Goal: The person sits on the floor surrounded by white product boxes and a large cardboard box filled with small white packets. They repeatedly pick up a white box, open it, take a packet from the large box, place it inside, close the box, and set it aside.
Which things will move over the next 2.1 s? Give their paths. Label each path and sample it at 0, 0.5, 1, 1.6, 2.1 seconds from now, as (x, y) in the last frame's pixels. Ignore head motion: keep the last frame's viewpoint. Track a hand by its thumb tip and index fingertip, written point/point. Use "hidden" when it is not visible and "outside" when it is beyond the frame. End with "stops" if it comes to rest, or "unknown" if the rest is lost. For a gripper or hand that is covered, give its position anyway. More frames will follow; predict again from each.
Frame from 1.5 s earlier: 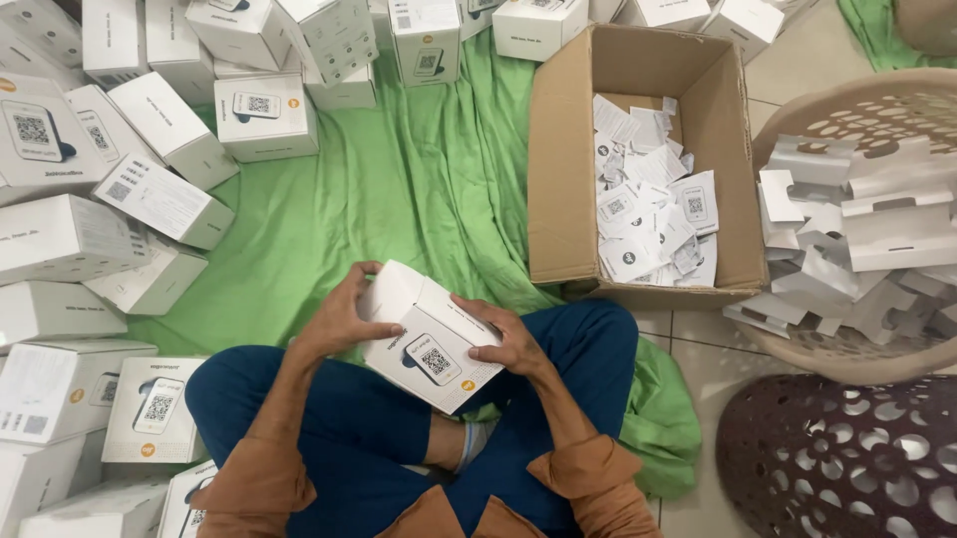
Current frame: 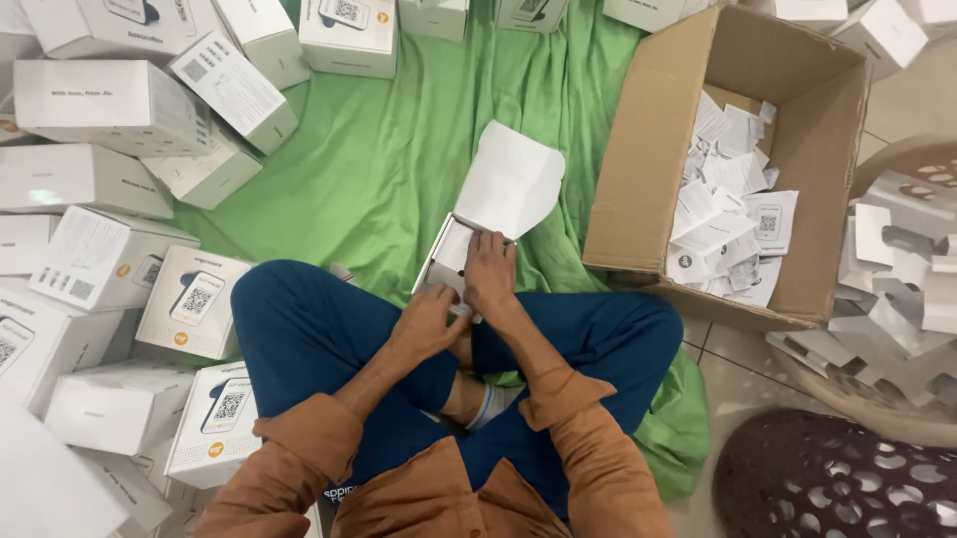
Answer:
white product box with hinged lid: (465, 263) (475, 260) (476, 262) (482, 273) (482, 273)
white folded cardboard insert: hidden (470, 271) (471, 277) (534, 278) (724, 362)
left hand: (466, 313)/(453, 294) (427, 257)/(423, 248) (448, 280)/(436, 253) (494, 266)/(485, 221) (685, 336)/(688, 286)
right hand: (472, 282)/(478, 233) (503, 290)/(505, 251) (496, 316)/(500, 265) (580, 312)/(579, 265) (676, 383)/(716, 371)

